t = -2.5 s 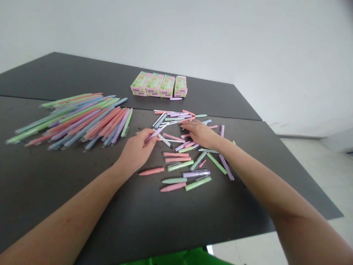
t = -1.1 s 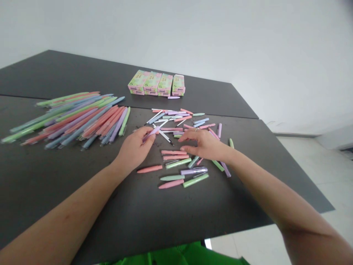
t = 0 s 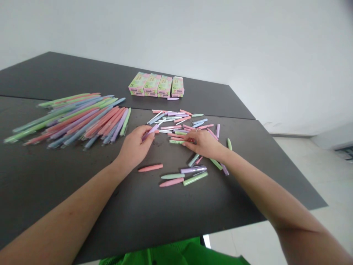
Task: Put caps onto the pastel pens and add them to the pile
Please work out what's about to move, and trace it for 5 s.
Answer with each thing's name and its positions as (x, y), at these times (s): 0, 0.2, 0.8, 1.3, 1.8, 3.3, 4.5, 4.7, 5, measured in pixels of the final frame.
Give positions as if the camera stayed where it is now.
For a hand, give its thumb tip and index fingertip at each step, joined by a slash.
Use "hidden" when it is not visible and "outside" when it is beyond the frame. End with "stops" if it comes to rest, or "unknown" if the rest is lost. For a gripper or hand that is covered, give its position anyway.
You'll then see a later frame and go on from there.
purple pen barrel with white refill: (154, 128) (153, 127) (150, 126) (157, 134) (157, 137) (161, 139) stops
green pen cap: (178, 142) (179, 157) stops
pink pen cap: (178, 138) (179, 139) (181, 152) stops
pink pen cap: (176, 135) (176, 135) (175, 137) (179, 147) stops
left hand: (154, 134)/(156, 132) (152, 133)/(154, 130) (147, 131)/(150, 130) (153, 138)/(155, 136) (155, 139)/(157, 138) (157, 141)/(160, 139) stops
right hand: (185, 145)/(184, 144) (185, 135)/(182, 137) (176, 129)/(169, 122) (192, 128)/(180, 121) (178, 122)/(169, 114) (182, 120)/(170, 117) (198, 124)/(194, 123) (193, 121)/(188, 121) (182, 109)/(175, 102)

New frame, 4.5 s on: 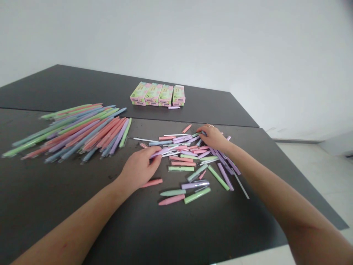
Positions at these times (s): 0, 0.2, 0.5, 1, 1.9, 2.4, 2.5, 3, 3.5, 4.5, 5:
purple pen barrel with white refill: (163, 152) (163, 151) (162, 151) (162, 151) (164, 155) (169, 157) (169, 158) (154, 141) (154, 141) (152, 139) (153, 139)
green pen tip section: hidden hidden hidden hidden hidden hidden hidden hidden hidden (229, 152) (213, 145)
left hand: (160, 156)/(162, 153) (160, 155)/(162, 151) (159, 154)/(161, 150) (158, 154)/(161, 151) (161, 158)/(166, 154) (164, 162)/(168, 158) (163, 162)/(168, 158) (150, 147)/(155, 145) (151, 146)/(153, 142) (149, 145)/(150, 147) (150, 145)/(151, 146)
right hand: (201, 134)/(196, 133) (195, 132)/(190, 130) (184, 118)/(177, 111) (175, 117)/(173, 113) (163, 137)/(151, 137) (165, 138)/(156, 141) (168, 138)/(159, 141) (210, 129)/(205, 122) (212, 141)/(209, 133) (227, 150)/(226, 149) (210, 134)/(209, 131)

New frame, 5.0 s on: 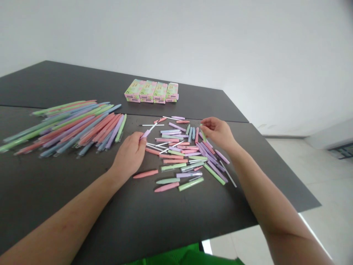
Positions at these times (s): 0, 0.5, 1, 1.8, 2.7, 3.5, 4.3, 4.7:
purple pen barrel with white refill: (147, 132) (147, 132) (147, 133) (148, 133) (149, 134) (152, 135) (152, 135) (157, 140)
left hand: (144, 138)/(146, 140) (144, 138)/(146, 138) (144, 138)/(146, 138) (146, 138)/(147, 140) (147, 139)/(149, 143) (151, 140)/(155, 141) (150, 140)/(153, 141) (154, 145)/(156, 142)
right hand: (202, 128)/(200, 125) (187, 138)/(179, 139) (185, 140)/(171, 133) (186, 141)/(183, 142) (194, 134)/(188, 135) (185, 157)/(179, 159) (191, 133)/(187, 133) (199, 158)/(194, 153)

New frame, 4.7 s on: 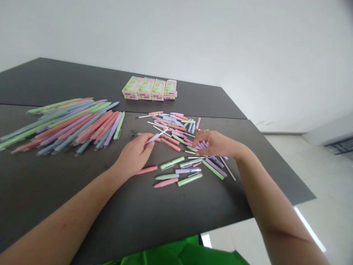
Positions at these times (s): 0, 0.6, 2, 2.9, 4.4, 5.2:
purple pen barrel with white refill: (156, 137) (162, 147) (154, 142) (154, 142) (159, 142) (164, 148)
gray-green pen cap: (191, 163) (183, 145) (185, 150) stops
left hand: (153, 142)/(155, 139) (166, 157)/(163, 151) (156, 148)/(155, 141) (155, 148)/(155, 141) (154, 142)/(158, 143) (162, 149)/(164, 148)
right hand: (197, 154)/(193, 149) (189, 148)/(190, 148) (197, 147)/(200, 149) (208, 133)/(206, 136) (206, 150)/(207, 151) (191, 147)/(188, 143)

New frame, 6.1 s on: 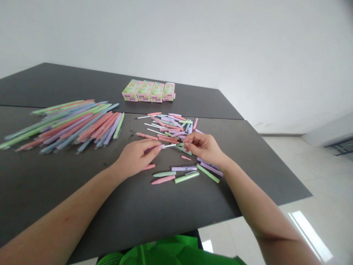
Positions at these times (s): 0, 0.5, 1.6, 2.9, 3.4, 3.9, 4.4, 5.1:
left hand: (160, 149)/(161, 147) (160, 149)/(163, 147) (162, 152)/(167, 147) (163, 153)/(169, 149) (163, 152)/(169, 149) (164, 153)/(170, 150) (163, 154)/(169, 150) (162, 154)/(165, 149)
right hand: (186, 145)/(184, 145) (184, 147)/(181, 145) (186, 145)/(182, 142) (184, 148)/(181, 147) (184, 148)/(182, 148) (182, 150)/(178, 148) (177, 152)/(174, 151) (212, 142)/(216, 144)

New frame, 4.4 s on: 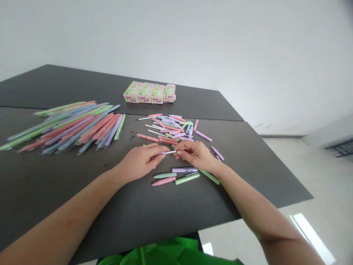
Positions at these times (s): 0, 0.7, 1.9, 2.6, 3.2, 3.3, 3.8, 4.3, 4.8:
purple pen tip section: (217, 153) (218, 152) (190, 142) (190, 143) (181, 150) (181, 150) (181, 149) (180, 150) (174, 147)
left hand: (164, 156)/(170, 152) (162, 155)/(165, 150) (161, 154)/(165, 147) (161, 153)/(165, 148) (163, 155)/(170, 151) (163, 155)/(170, 151) (163, 156)/(171, 151) (163, 156)/(171, 151) (158, 151)/(165, 147)
right hand: (177, 153)/(175, 152) (212, 144)/(216, 146) (191, 144)/(188, 141) (189, 146)/(187, 143) (178, 155)/(176, 150) (178, 154)/(176, 150) (178, 154)/(176, 150) (176, 155)/(174, 151) (169, 149)/(169, 148)

